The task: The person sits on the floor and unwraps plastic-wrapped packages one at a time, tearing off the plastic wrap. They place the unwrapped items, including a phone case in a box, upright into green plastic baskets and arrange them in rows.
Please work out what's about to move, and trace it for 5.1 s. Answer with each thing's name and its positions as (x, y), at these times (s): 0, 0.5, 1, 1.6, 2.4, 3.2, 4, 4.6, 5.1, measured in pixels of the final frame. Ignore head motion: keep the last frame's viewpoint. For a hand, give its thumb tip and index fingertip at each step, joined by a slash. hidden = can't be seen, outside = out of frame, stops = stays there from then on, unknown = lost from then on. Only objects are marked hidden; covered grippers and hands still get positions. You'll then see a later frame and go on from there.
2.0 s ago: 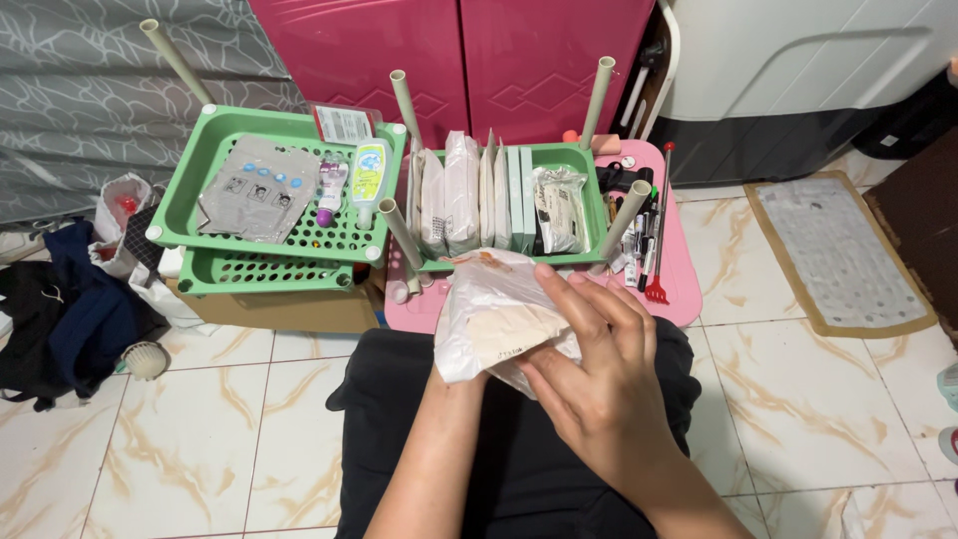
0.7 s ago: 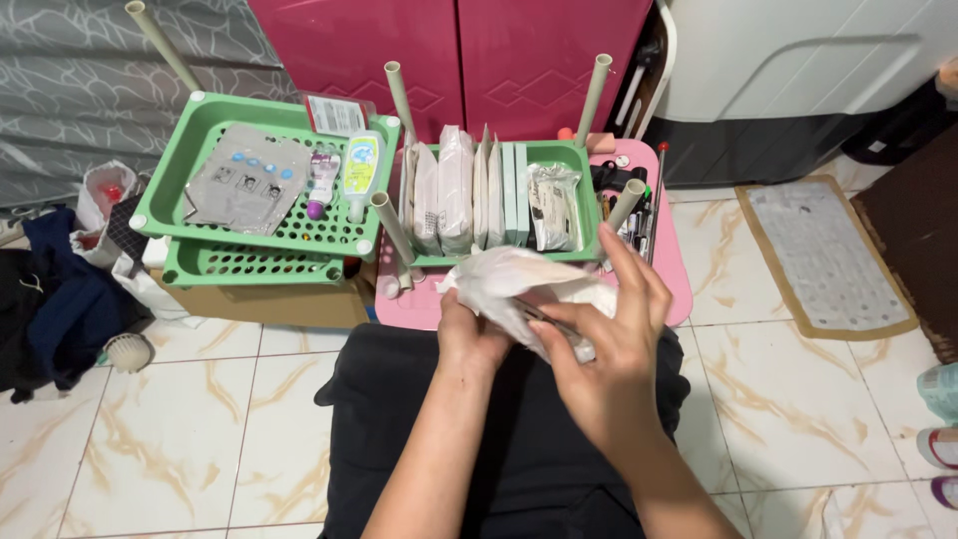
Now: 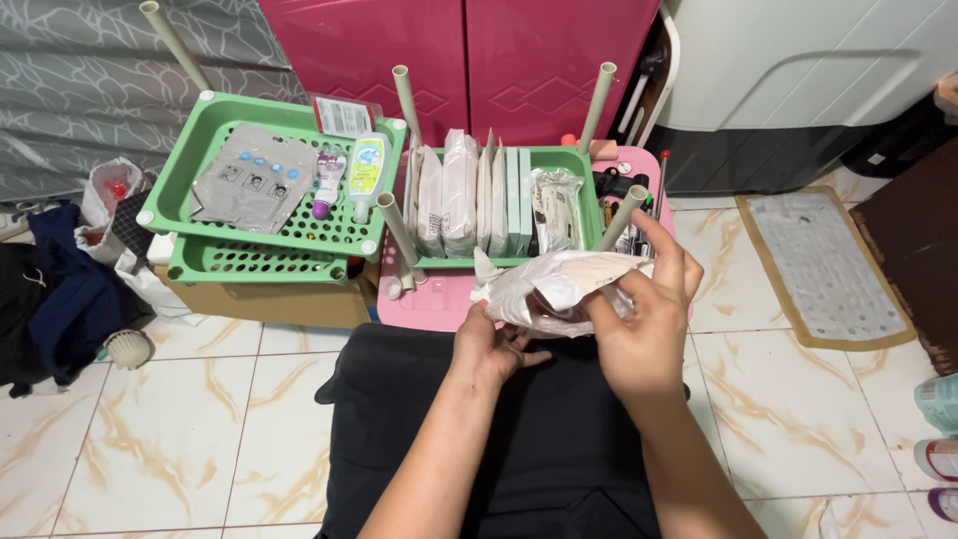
large white mailer with shipping label: (557, 290) (555, 294) (549, 304) (554, 293) (518, 335) (530, 328) (493, 358) (435, 353) (489, 282)
left hand: (490, 298)/(513, 295) (487, 298)/(517, 293) (482, 294)/(515, 281) (478, 295)/(508, 292) (486, 282)/(520, 269) (491, 280)/(536, 271) (449, 323)/(479, 316) (409, 309)/(441, 301) (409, 297)/(441, 305)
right hand: (582, 292)/(585, 267) (579, 298)/(580, 271) (571, 312)/(572, 282) (581, 300)/(591, 287) (543, 355)/(553, 349) (552, 342)/(566, 317) (515, 375)/(509, 362) (533, 295)/(533, 305) (497, 303)/(497, 291)

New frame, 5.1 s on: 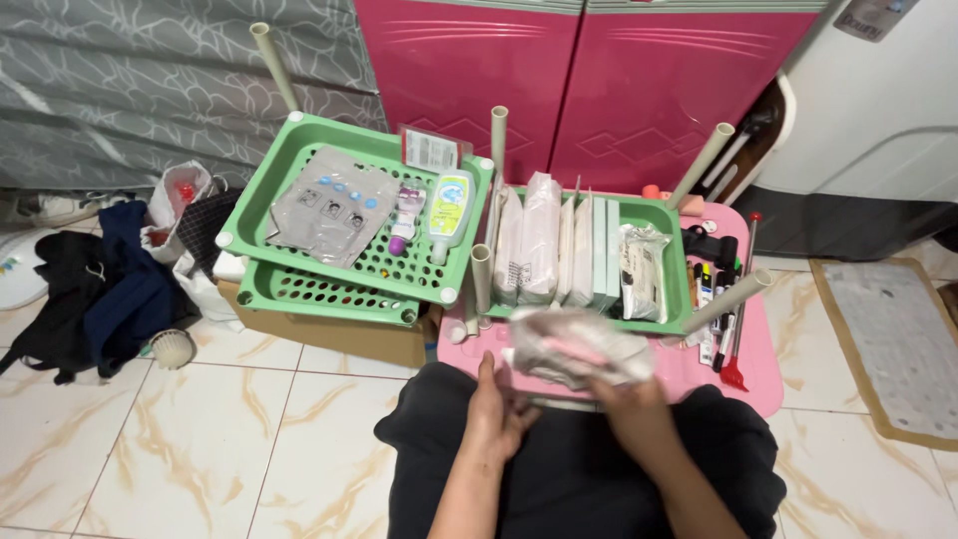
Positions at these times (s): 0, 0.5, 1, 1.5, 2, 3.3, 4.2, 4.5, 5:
large white mailer with shipping label: (578, 353) (595, 422) (629, 529) outside outside (509, 399) (614, 439) (704, 401) (640, 458)
crumpled white cloth: (593, 348) (593, 348) (593, 348) (593, 348) (593, 348) (555, 346) (707, 351) (776, 398) (647, 302)
left hand: (485, 354)/(512, 363) (565, 357)/(566, 337) (582, 449)/(590, 436) (575, 431)/(571, 441) (559, 407)/(577, 412) (507, 342)/(510, 325) (598, 377)/(630, 376) (557, 349)/(611, 357) (631, 397)/(668, 381)
right hand: (587, 379)/(586, 363) (640, 391)/(619, 375) (682, 452)/(657, 423) (695, 473)/(697, 495) (718, 481)/(724, 506) (565, 368)/(562, 327) (701, 370)/(695, 322) (697, 432)/(743, 405) (663, 351)/(676, 305)

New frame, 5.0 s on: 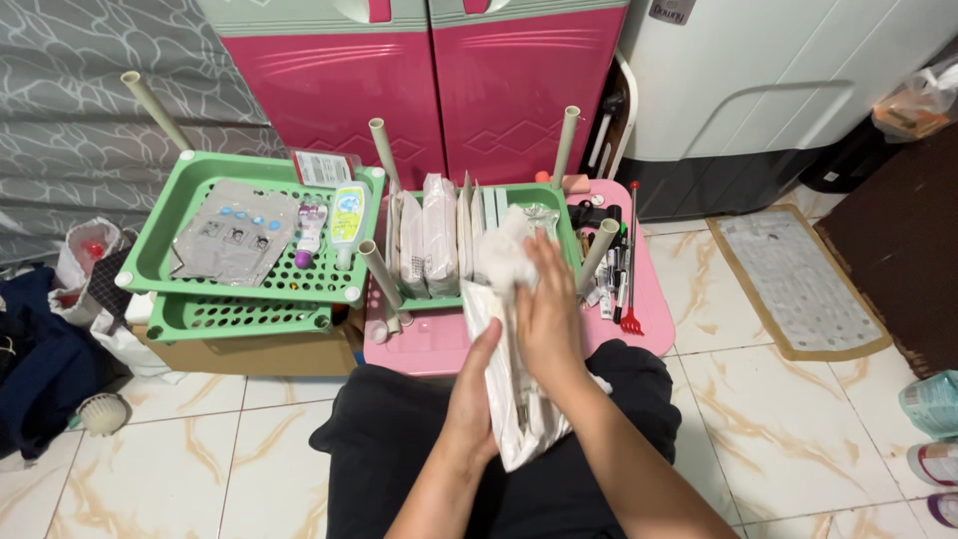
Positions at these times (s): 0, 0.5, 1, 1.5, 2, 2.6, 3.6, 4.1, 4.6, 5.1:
large white mailer with shipping label: (512, 377) (446, 358) (473, 353) (465, 360) (508, 338) (542, 315) (537, 227) (540, 231) (536, 230) (536, 223)
crumpled white cloth: (507, 252) (505, 326) stops
phone case in mint box: (501, 207) (501, 207) (501, 207) (501, 207) (501, 207) (501, 207) (501, 207) (501, 207) (493, 226) (460, 190)
left hand: (493, 326)/(531, 312) (379, 332)/(416, 311) (413, 343)/(457, 326) (428, 327)/(468, 316) (472, 304)/(450, 250) (495, 277)/(476, 263) (497, 257)/(484, 240) (508, 249)/(492, 245) (484, 243)/(468, 248) (419, 224)/(434, 233)
right hand: (524, 288)/(530, 249) (493, 348)/(485, 281) (496, 380)/(531, 311) (491, 394)/(480, 348) (535, 343)/(527, 319) (535, 303)/(555, 273) (505, 231)/(552, 191) (522, 235)/(548, 198) (514, 246)/(549, 200) (516, 242)/(550, 198)

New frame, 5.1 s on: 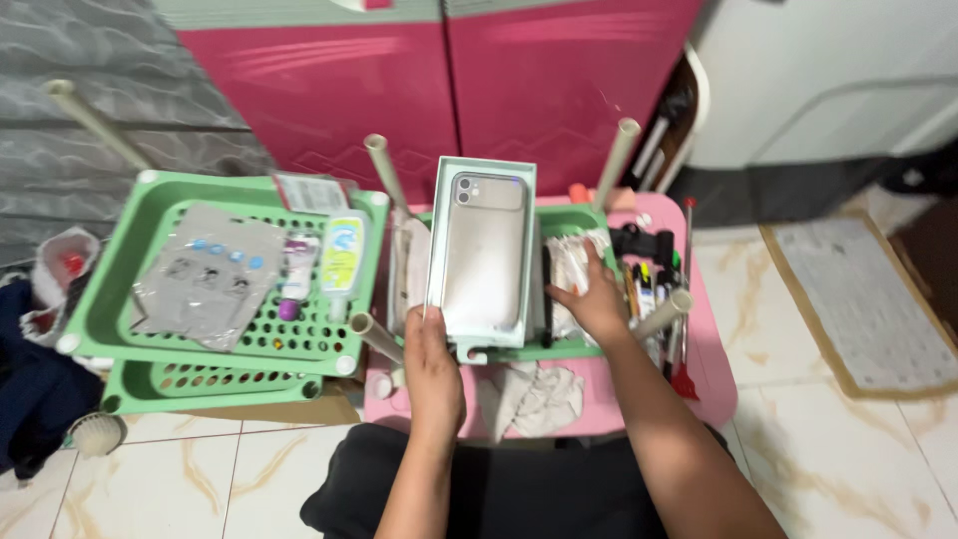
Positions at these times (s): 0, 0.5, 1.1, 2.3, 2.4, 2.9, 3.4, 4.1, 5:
large white mailer with shipping label: (573, 269) (552, 280) (542, 284) (556, 284) (558, 281) (580, 277) (583, 276) (584, 272) (551, 289)
phone case in mint box: (484, 255) (441, 266) (367, 305) (398, 298) (410, 296) (532, 284) (542, 264) (520, 265) (520, 265)
thin white plastic packet: (486, 270) (486, 270) (486, 270) (486, 270) (486, 270) (486, 270) (486, 270) (486, 270) (482, 242)
left hand: (431, 307)/(450, 313) (355, 342)/(391, 318) (302, 376)/(351, 330) (334, 362)/(366, 332) (394, 355)/(391, 346) (535, 324)/(511, 326) (548, 324)/(522, 314) (563, 333)/(534, 293) (501, 328)/(463, 292)
right hand: (548, 293)/(591, 238) (547, 294)/(583, 239) (548, 291)/(577, 238) (554, 293)/(585, 241) (555, 297)/(590, 244) (565, 294)/(585, 245) (550, 297)/(585, 248) (587, 264)/(600, 238) (489, 266)/(498, 268)

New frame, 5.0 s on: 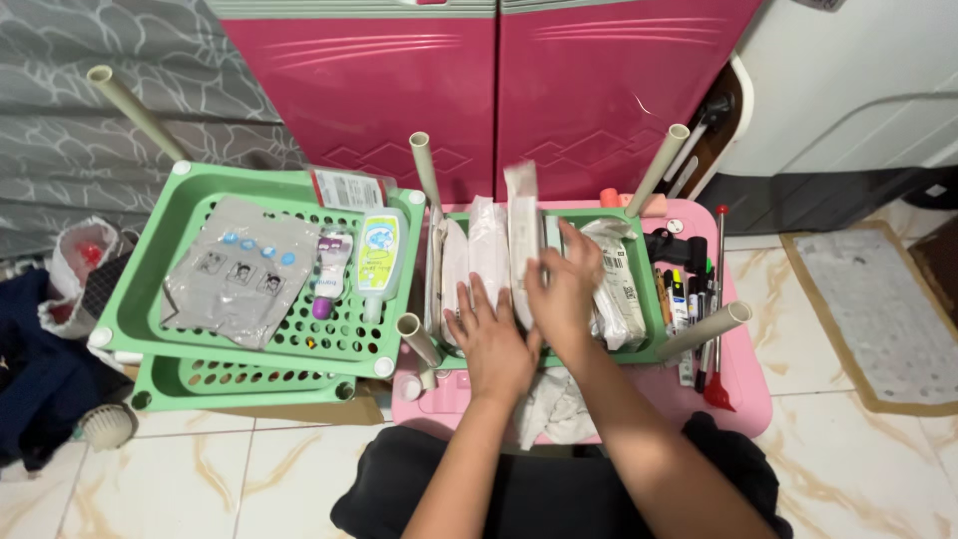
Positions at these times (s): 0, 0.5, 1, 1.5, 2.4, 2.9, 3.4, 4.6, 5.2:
thin white plastic packet: (524, 240) (588, 322) (683, 339) (524, 279) (526, 288) stops
small white mailer with barcode label: (454, 265) (454, 265) (454, 265) (454, 265) (456, 268) (588, 348) (650, 407) (672, 430) (672, 441)
left hand: (539, 328)/(500, 290) (610, 391)/(513, 277) (607, 379)/(546, 312) (501, 337)/(492, 312) (453, 291)/(448, 283) (563, 348)/(570, 307) (632, 491)/(627, 481) outside outside
right hand: (530, 265)/(538, 267) (598, 388)/(594, 372) (642, 368)/(663, 345) (520, 293)/(542, 262) (512, 270)/(523, 249) (589, 332)/(582, 294) (657, 437)/(664, 349) (665, 469)/(652, 386) (666, 488)/(656, 383)

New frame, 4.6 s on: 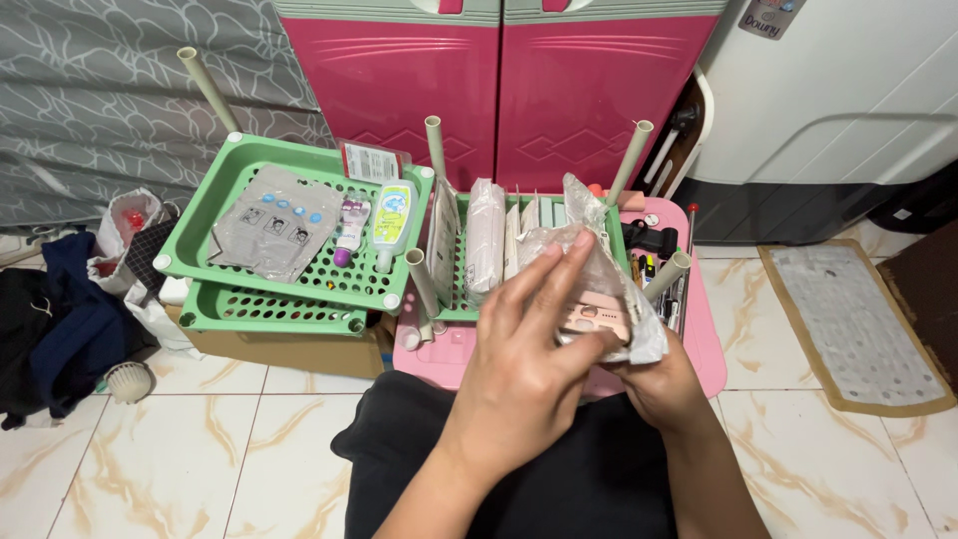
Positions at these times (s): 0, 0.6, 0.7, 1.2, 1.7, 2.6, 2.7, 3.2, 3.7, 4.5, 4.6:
small white mailer with barcode label: (596, 292) (595, 301) (596, 305) (582, 335) (552, 414) (525, 430) (530, 436) (515, 410) (506, 254) (449, 236) (449, 236)
left hand: (587, 362)/(607, 339) (597, 372)/(627, 342) (602, 377)/(626, 350) (561, 326)/(528, 286) (524, 346)/(533, 333) (497, 357)/(504, 352) (492, 362)/(493, 359) (499, 337)/(481, 343) (460, 272)/(451, 256) (504, 315)/(487, 280) (499, 309)/(481, 279)
right hand: (600, 348)/(596, 291) (597, 354)/(598, 287) (604, 353)/(596, 287) (598, 359)/(584, 320) (592, 358)/(573, 345) (576, 354)/(555, 345) (573, 361)/(558, 353) (559, 345)/(541, 329) (493, 211)/(498, 191) (472, 204)/(478, 183) (495, 212)/(507, 215)

